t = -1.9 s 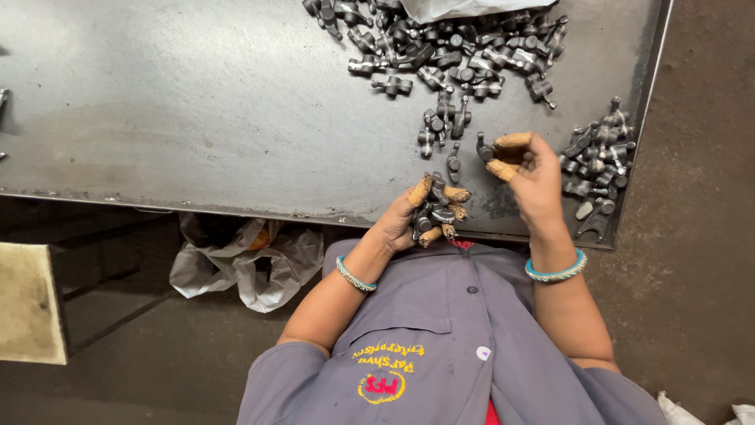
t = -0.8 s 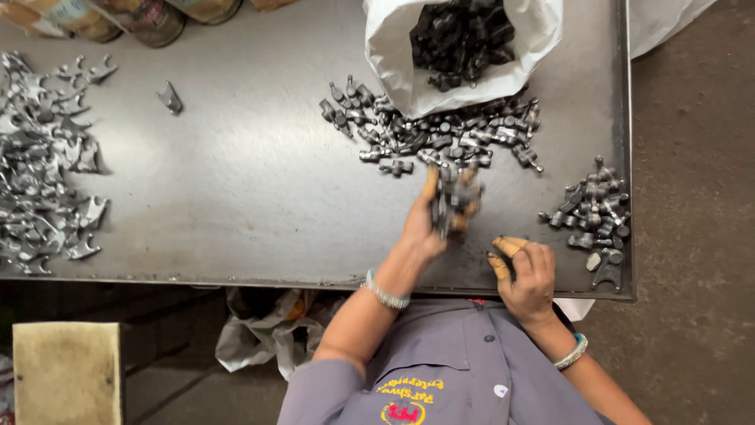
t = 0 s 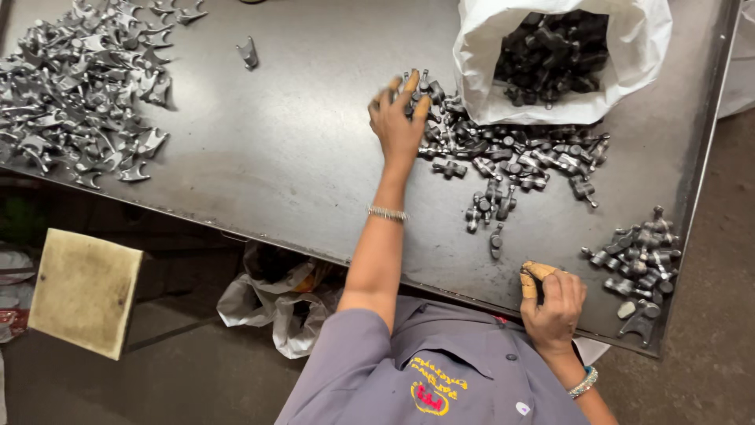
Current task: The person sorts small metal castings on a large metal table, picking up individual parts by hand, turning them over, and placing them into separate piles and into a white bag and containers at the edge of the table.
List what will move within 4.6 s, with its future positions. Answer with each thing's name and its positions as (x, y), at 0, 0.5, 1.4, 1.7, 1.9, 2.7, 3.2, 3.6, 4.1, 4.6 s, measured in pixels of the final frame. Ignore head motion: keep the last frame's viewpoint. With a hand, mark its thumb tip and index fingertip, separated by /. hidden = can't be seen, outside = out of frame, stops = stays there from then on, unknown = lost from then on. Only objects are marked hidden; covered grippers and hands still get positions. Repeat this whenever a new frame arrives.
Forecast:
cluster of metal castings: (422, 100) (454, 110) (475, 179) (459, 197) (466, 187) stops
small metal rocker arm casting: hidden hidden hidden hidden hidden (545, 267) (507, 265) hidden hidden hidden
handful of dark metal castings: hidden hidden hidden hidden hidden hidden hidden (465, 243) (472, 251) (481, 258)
small metal rocker arm casting: hidden hidden hidden hidden hidden hidden hidden (509, 251) (512, 263) (521, 275)
left hand: (433, 88)/(420, 60) (488, 101)/(491, 71) (481, 174)/(475, 154) (471, 222)/(448, 173) (453, 265)/(434, 194) (489, 243)/(476, 204) (486, 235)/(507, 246) (488, 243)/(489, 235) (494, 256)/(495, 246) (502, 265)/(506, 254)
right hand: (525, 273)/(537, 269) (528, 259)/(540, 254) (517, 265)/(529, 259) (491, 264)/(516, 245) (489, 260)/(514, 241) (551, 273)/(558, 259) (526, 272)/(527, 253) (516, 269)/(521, 252) (506, 287)/(524, 267) (527, 285)/(538, 274)

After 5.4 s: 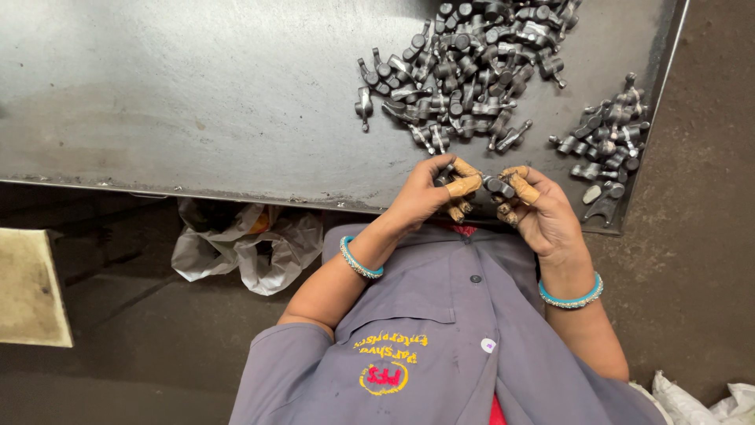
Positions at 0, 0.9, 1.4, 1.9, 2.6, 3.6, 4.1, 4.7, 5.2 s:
handful of dark metal castings: (446, 179) (407, 147) (411, 158) (404, 165) (444, 193) stops
small metal rocker arm casting: (498, 188) (482, 182) (480, 180) (593, 167) hidden hidden hidden hidden hidden
small metal rocker arm casting: (513, 136) (513, 136) (513, 136) (513, 136) (494, 142) hidden hidden hidden hidden
small metal rocker arm casting: hidden hidden hidden hidden hidden (491, 138) (516, 145) hidden hidden
small metal rocker arm casting: hidden hidden hidden hidden hidden hidden hidden (474, 131) (499, 153)
left hand: (471, 184)/(475, 178) (393, 123)/(413, 116) (411, 136)/(425, 132) (414, 149)/(426, 135) (445, 171)/(467, 167) (445, 162)/(463, 153) (449, 186)/(469, 153) (430, 163)/(472, 158) (422, 168)/(468, 159)
right hand: (520, 179)/(508, 176) (479, 198)/(503, 166) (478, 189)/(498, 171) (584, 170)/(607, 165) (501, 168)/(517, 153) (495, 154)/(502, 131) (531, 158)/(528, 133) (472, 146)/(470, 116) (505, 165)/(511, 139)

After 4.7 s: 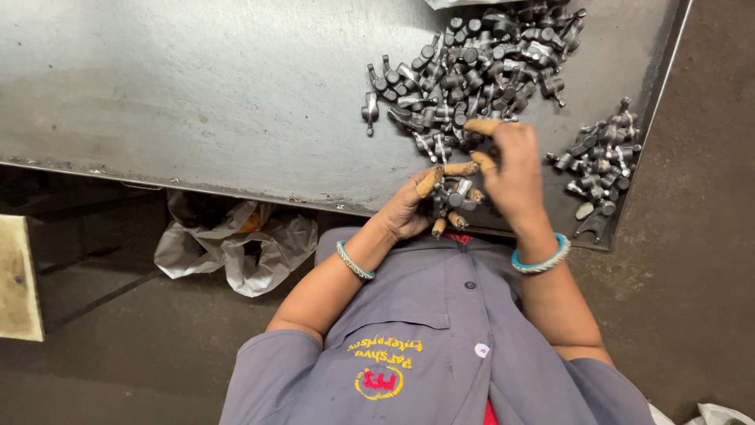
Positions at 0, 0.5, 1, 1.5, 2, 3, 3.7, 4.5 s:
handful of dark metal castings: (451, 198) (446, 197) (450, 194) (454, 193) outside hidden hidden hidden
small metal rocker arm casting: (478, 142) (499, 165) (496, 182) (471, 183) hidden hidden hidden hidden
small metal rocker arm casting: hidden hidden hidden hidden hidden (497, 167) (485, 191) hidden
left hand: (434, 170)/(473, 169) (425, 174)/(470, 170) (426, 177)/(474, 166) (446, 183)/(473, 162) outside (421, 173)/(401, 111) (457, 171)/(456, 156) (448, 171)/(463, 173)
right hand: (475, 157)/(475, 127) (504, 177)/(511, 153) (516, 193)/(503, 169) (488, 192)/(490, 169) (517, 190)/(522, 168) (500, 181)/(520, 165) (505, 202)/(508, 182) (526, 171)/(537, 161)

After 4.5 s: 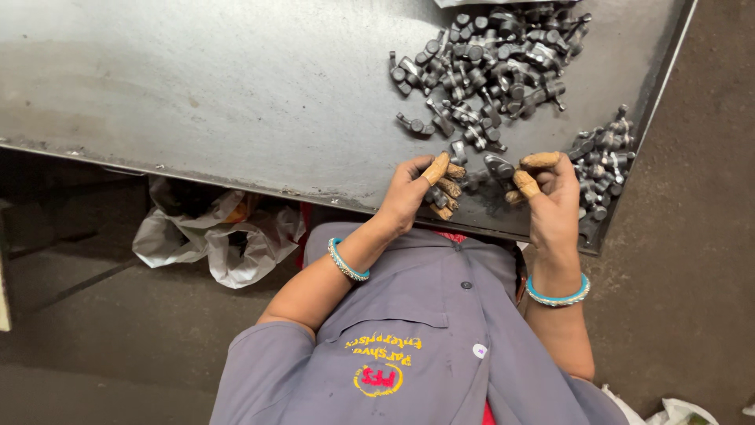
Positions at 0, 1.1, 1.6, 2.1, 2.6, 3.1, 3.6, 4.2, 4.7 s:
small metal rocker arm casting: hidden (482, 179) (482, 179) (491, 185) (507, 190) hidden hidden hidden hidden
small metal rocker arm casting: (458, 153) (458, 153) (458, 153) (458, 154) (472, 167) (473, 165) (489, 176) hidden hidden
small metal rocker arm casting: hidden hidden hidden hidden hidden hidden (491, 140) (490, 137) (484, 170)
left hand: (441, 168)/(456, 171) (456, 191)/(455, 186) (467, 167)/(478, 183) (450, 176)/(452, 155) (463, 196)/(466, 165) (439, 161)/(459, 184) (423, 152)/(452, 182) (427, 163)/(460, 186) (423, 163)/(458, 191)
right hand: (519, 172)/(530, 162) (525, 187)/(533, 169) (530, 187)/(521, 175) (489, 198)/(496, 172) (516, 195)/(520, 181) (488, 170)/(493, 155) (493, 181)/(505, 162) (471, 162)/(476, 123) (484, 181)/(497, 163)

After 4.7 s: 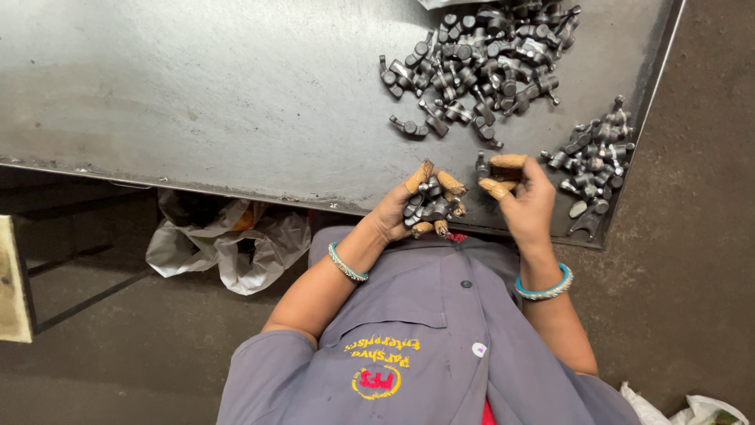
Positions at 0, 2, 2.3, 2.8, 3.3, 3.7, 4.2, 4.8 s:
handful of dark metal castings: (429, 204) outside hidden hidden hidden hidden hidden hidden
small metal rocker arm casting: hidden hidden hidden (472, 155) (455, 174) (436, 189) (442, 185) (493, 194)
small metal rocker arm casting: hidden hidden hidden (494, 133) (480, 157) (486, 163) stops
small metal rocker arm casting: hidden hidden hidden (425, 132) (445, 143) (457, 146) stops
small metal rocker arm casting: hidden hidden hidden (427, 121) (433, 121) (433, 121) (435, 124) (441, 138)
left hand: (422, 163)/(457, 189) outside (444, 69)/(436, 48) (426, 145)/(423, 107) (430, 149)/(430, 123) (443, 158)/(444, 138) (424, 146)/(420, 116) (437, 159)/(435, 134)
right hand: (483, 178)/(495, 159) (510, 173)/(519, 159) (512, 125)/(541, 88) (473, 168)/(488, 139) (456, 185)/(460, 167) (455, 204)/(468, 178) (433, 198)/(448, 174) (484, 205)/(510, 182)

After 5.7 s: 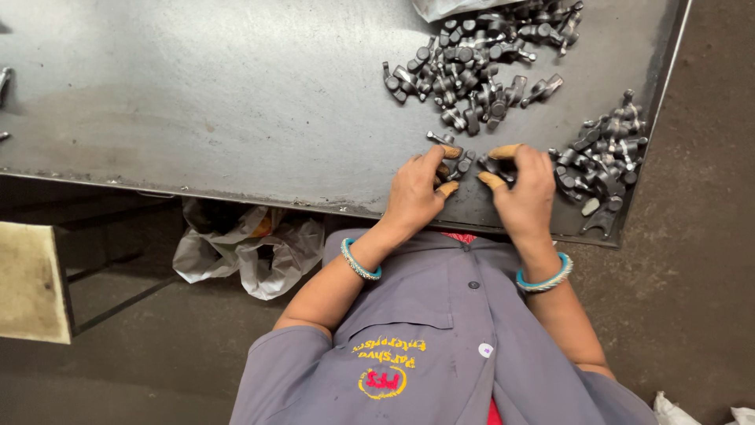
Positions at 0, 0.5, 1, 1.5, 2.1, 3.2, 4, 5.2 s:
small metal rocker arm casting: (491, 166) (504, 184) hidden hidden hidden hidden hidden hidden
small metal rocker arm casting: (460, 165) (477, 176) (477, 177) (516, 178) hidden hidden hidden hidden
small metal rocker arm casting: (441, 139) (441, 139) (441, 139) (461, 161) (467, 166) hidden hidden hidden
handful of dark metal castings: hidden hidden (422, 169) (437, 174) (413, 180) (435, 205) (442, 204) (444, 202)
small metal rocker arm casting: hidden hidden hidden (474, 120) (474, 120) (488, 150) hidden hidden
small metal rocker arm casting: hidden hidden hidden hidden (544, 89) (544, 89) (544, 89) (521, 99)
left hand: (453, 186)/(450, 153) (471, 187)/(469, 160) (449, 153)/(451, 154) (463, 168)/(458, 148) (403, 136)/(438, 161) (438, 175)/(464, 192) (441, 169)/(478, 179) (435, 170)/(477, 174)
right hand: (483, 176)/(500, 156) (520, 187)/(525, 174) (487, 183)/(491, 165) (529, 182)/(525, 164) (471, 174)/(477, 155) (480, 160)/(490, 143) (487, 129)/(516, 89) (520, 118)/(515, 86)

